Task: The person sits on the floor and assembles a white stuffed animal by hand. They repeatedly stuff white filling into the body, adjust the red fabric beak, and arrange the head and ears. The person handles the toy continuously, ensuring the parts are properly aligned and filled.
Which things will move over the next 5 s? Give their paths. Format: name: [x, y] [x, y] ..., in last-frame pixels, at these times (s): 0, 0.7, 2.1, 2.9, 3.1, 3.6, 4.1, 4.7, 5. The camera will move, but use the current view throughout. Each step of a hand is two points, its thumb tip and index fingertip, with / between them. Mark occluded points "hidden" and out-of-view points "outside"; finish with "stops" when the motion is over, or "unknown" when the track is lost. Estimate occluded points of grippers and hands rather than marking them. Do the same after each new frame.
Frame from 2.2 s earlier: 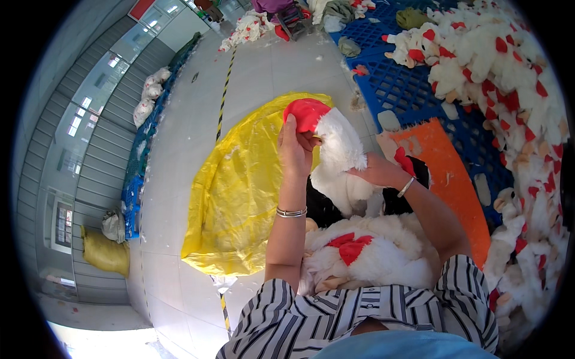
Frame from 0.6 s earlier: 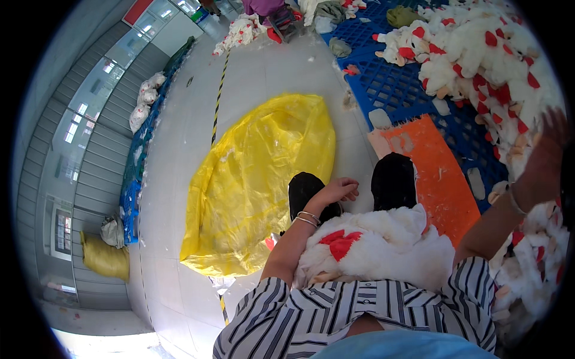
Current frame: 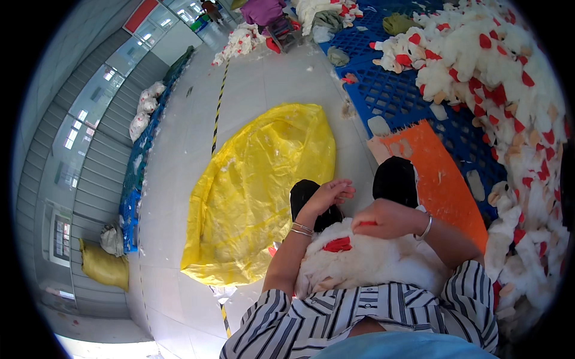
white plush lamb skin with red feet: [368, 253] [393, 221] [327, 156] [358, 165] [348, 158] [360, 166] [336, 172] [347, 162] [340, 171]
left hand: [345, 183]/[351, 183] [365, 255]/[378, 239] [293, 134]/[302, 131] [333, 170]/[336, 167] [304, 154]/[309, 151] [347, 166]/[337, 153] [322, 154]/[325, 153] [334, 157]/[337, 157] [327, 154]/[329, 145]
right hand: [361, 229]/[360, 229] [379, 148]/[377, 150] [353, 125]/[348, 129] [382, 109]/[379, 105] [398, 109]/[396, 104] [368, 122]/[360, 119] [347, 147]/[349, 146] [368, 122]/[366, 138] [349, 144]/[346, 144]

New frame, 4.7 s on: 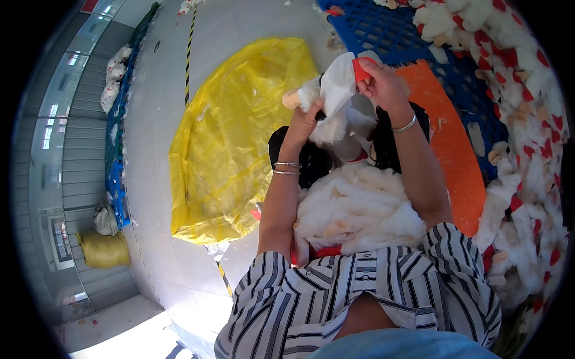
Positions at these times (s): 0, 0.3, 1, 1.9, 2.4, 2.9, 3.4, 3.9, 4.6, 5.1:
white plush lamb skin with red feet: [336, 103] [327, 115] [354, 88] [301, 105] [334, 115] [343, 122] [344, 125] [341, 122] [340, 130] [337, 128]
left hand: [321, 99]/[324, 98] [312, 97]/[314, 86] [349, 120]/[345, 112] [222, 114]/[219, 106] [302, 106]/[306, 93] [335, 109]/[335, 106] [327, 106]/[326, 109] [308, 99]/[311, 95] [326, 107]/[324, 105] [317, 104]/[319, 102]
right hand: [365, 59]/[362, 77] [341, 84]/[336, 84] [362, 60]/[359, 69] [360, 84]/[365, 78] [357, 78]/[349, 79] [348, 89]/[333, 72] [338, 91]/[330, 73] [344, 88]/[344, 83] [348, 84]/[340, 81] [332, 102]/[330, 95]

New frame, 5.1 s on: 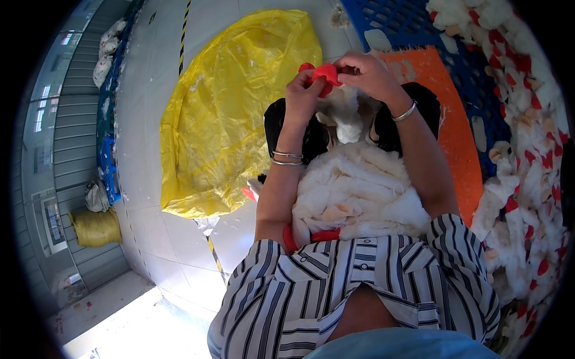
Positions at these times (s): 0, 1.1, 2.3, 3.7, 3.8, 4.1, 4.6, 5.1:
white plush lamb skin with red feet: [341, 103] [343, 99] [347, 108] [328, 66] [322, 68] [352, 85] hidden hidden
bundle of white plush lamb skins: [358, 195] [358, 195] [358, 195] [358, 195] [358, 195] [358, 195] [358, 195] [357, 139]
left hand: [322, 77]/[324, 74] [296, 68]/[305, 63] [329, 78]/[329, 83] [219, 53]/[239, 39] [225, 43]/[247, 28] [299, 15]/[338, 17] [271, 29]/[282, 32] [299, 79]/[310, 80]
right hand: [339, 76]/[337, 69] [353, 69]/[347, 65] [334, 72]/[332, 77] [406, 53]/[401, 51] [393, 60]/[389, 56] [350, 71]/[348, 55] [337, 170]/[329, 126] [375, 93]/[368, 72]

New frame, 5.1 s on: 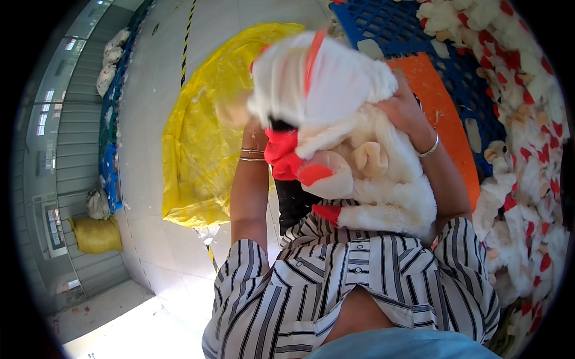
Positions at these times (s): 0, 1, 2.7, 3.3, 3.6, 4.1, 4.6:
bundle of white plush lamb skins: [346, 139] [335, 168] [340, 148] [348, 158] [341, 161] [348, 162] [352, 205]
white plush lamb skin with red feet: hidden hidden hidden [432, 33] [453, 37] [356, 82] [330, 106]
left hand: [293, 87]/[304, 88] [270, 131]/[271, 120] [320, 91]/[315, 77] [325, 175]/[329, 159] [270, 120]/[270, 105] [331, 117]/[323, 113] [335, 194]/[339, 188]
right hand: [361, 96]/[355, 77] [339, 133]/[328, 117] unknown

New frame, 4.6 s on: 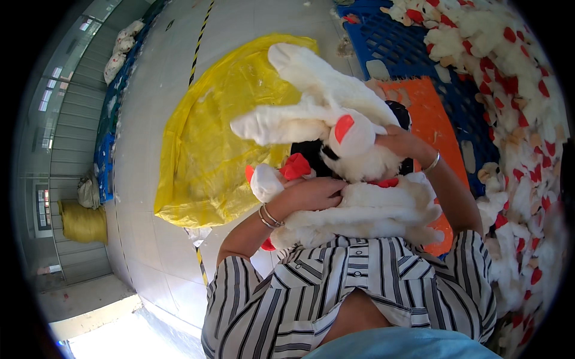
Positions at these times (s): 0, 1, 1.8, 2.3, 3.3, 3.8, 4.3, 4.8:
white plush lamb skin with red feet: [341, 117] [325, 97] [331, 116] [350, 107] [363, 111] [359, 116] [344, 124] [335, 119]
left hand: [339, 201]/[342, 195] [303, 69]/[309, 58] [306, 80]/[310, 68] [271, 73]/[274, 77] [305, 99]/[305, 98] [333, 101]/[331, 79] [333, 91]/[339, 95] [308, 80]/[323, 82]
right hand: [370, 142]/[367, 142] [335, 69]/[324, 63] [333, 70]/[326, 73] [400, 39]/[392, 41] [401, 42]/[395, 47] [373, 48]/[368, 54] [408, 42]/[401, 45] [336, 83]/[333, 82]

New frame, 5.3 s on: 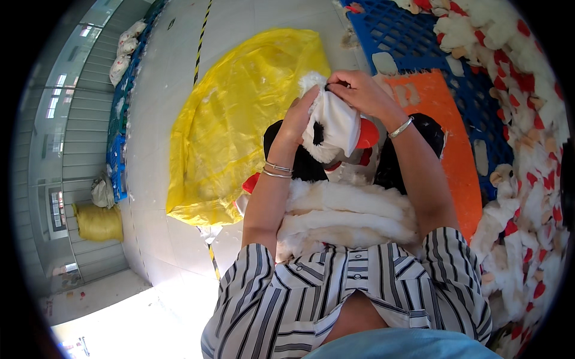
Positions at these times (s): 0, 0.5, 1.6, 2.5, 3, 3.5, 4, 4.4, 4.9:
white plush lamb skin with red feet: [332, 124] [333, 118] [322, 103] [330, 95] [338, 88] [334, 111] [345, 120] [348, 124] [345, 119]
left hand: [315, 89]/[327, 92] [319, 103]/[324, 102] [286, 68]/[305, 64] [320, 83]/[302, 70] [332, 117]/[323, 101] [313, 110]/[307, 106] [337, 91]/[333, 85] [329, 91]/[326, 92] [324, 89]/[325, 86]
right hand: [332, 84]/[332, 84] [349, 62]/[353, 66] [349, 64]/[357, 78] [339, 78]/[339, 82] [342, 75]/[337, 78] [358, 62]/[348, 65] [345, 74]/[344, 72] [350, 74]/[348, 66] [353, 81]/[347, 77]

